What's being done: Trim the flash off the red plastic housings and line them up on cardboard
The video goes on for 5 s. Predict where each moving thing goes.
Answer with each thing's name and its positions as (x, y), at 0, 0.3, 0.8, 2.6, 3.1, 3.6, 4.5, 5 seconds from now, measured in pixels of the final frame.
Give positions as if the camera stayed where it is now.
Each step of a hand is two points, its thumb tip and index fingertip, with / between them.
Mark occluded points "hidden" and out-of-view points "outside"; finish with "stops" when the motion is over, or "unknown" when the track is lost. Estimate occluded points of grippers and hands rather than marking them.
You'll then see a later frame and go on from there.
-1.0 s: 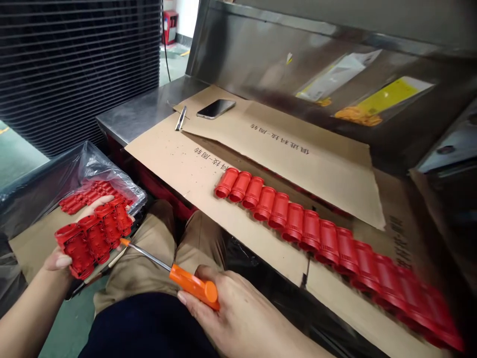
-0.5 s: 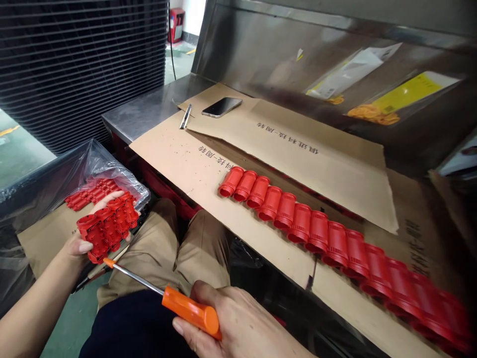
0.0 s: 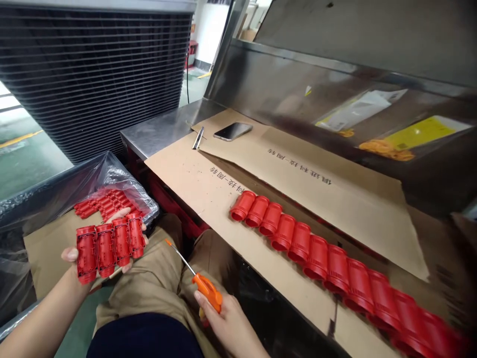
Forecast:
orange air blow gun: (206, 289) (198, 284) (201, 281) hidden (195, 281) (200, 282) (200, 280) (202, 283)
bunch of four red housings: (110, 247) (112, 246) (127, 232) (91, 221) hidden hidden hidden hidden
bunch of four red housings: (264, 218) (264, 218) (264, 218) (264, 218) (264, 218) (264, 218) (251, 227) (232, 216)
left hand: (68, 258)/(117, 229) (75, 248)/(129, 229) (124, 269)/(129, 203) (102, 235)/(82, 213) unknown
right hand: (196, 289)/(202, 315) (189, 284)/(192, 302) (193, 280)/(199, 303) unknown

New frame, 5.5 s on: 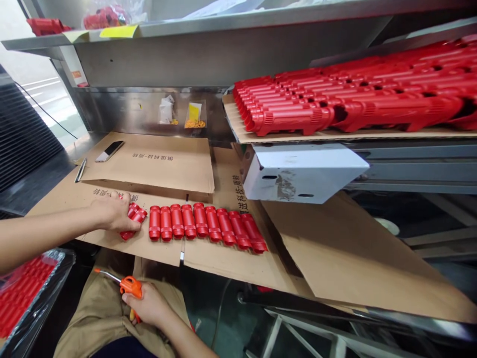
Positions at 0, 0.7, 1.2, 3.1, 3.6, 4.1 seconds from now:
orange air blow gun: (130, 286) (137, 289) (94, 316) (81, 310) (71, 331) (117, 290)
bunch of four red housings: (128, 218) (87, 222) (13, 299) outside (4, 309) hidden
left hand: (140, 226)/(127, 197) (87, 236)/(102, 205) outside/(39, 262) outside outside unknown
right hand: (126, 300)/(122, 303) (126, 298)/(126, 303) (80, 327)/(94, 335) (74, 320)/(91, 324) (60, 344)/(80, 342) (108, 294)/(120, 312)

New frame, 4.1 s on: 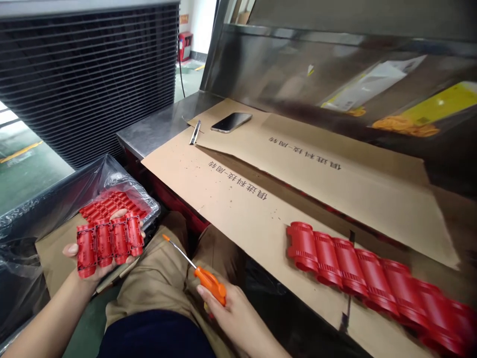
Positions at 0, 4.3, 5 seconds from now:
orange air blow gun: (209, 284) (192, 268) (202, 277)
bunch of four red housings: (339, 264) (339, 264) (328, 265)
right hand: (201, 282)/(208, 308) (184, 272)/(186, 280) (194, 286)/(193, 285)

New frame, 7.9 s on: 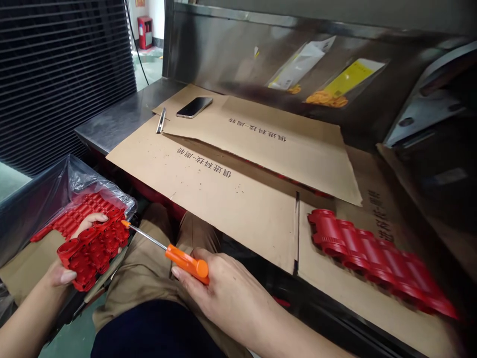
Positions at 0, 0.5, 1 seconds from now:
orange air blow gun: (186, 263) (183, 263) (176, 286)
right hand: (174, 265)/(196, 281) (174, 268)/(196, 284) (168, 294)/(192, 308)

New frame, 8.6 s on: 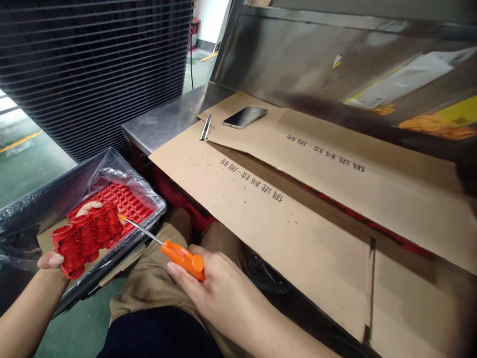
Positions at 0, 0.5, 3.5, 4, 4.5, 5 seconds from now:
orange air blow gun: (181, 258) (174, 262) hidden hidden hidden (226, 311)
bunch of five red housings: (88, 238) (74, 233) (93, 246) hidden hidden hidden
single red housing: outside outside outside outside outside (146, 241)
left hand: (52, 257)/(95, 203) (28, 250)/(83, 198) (107, 250)/(103, 234) unknown

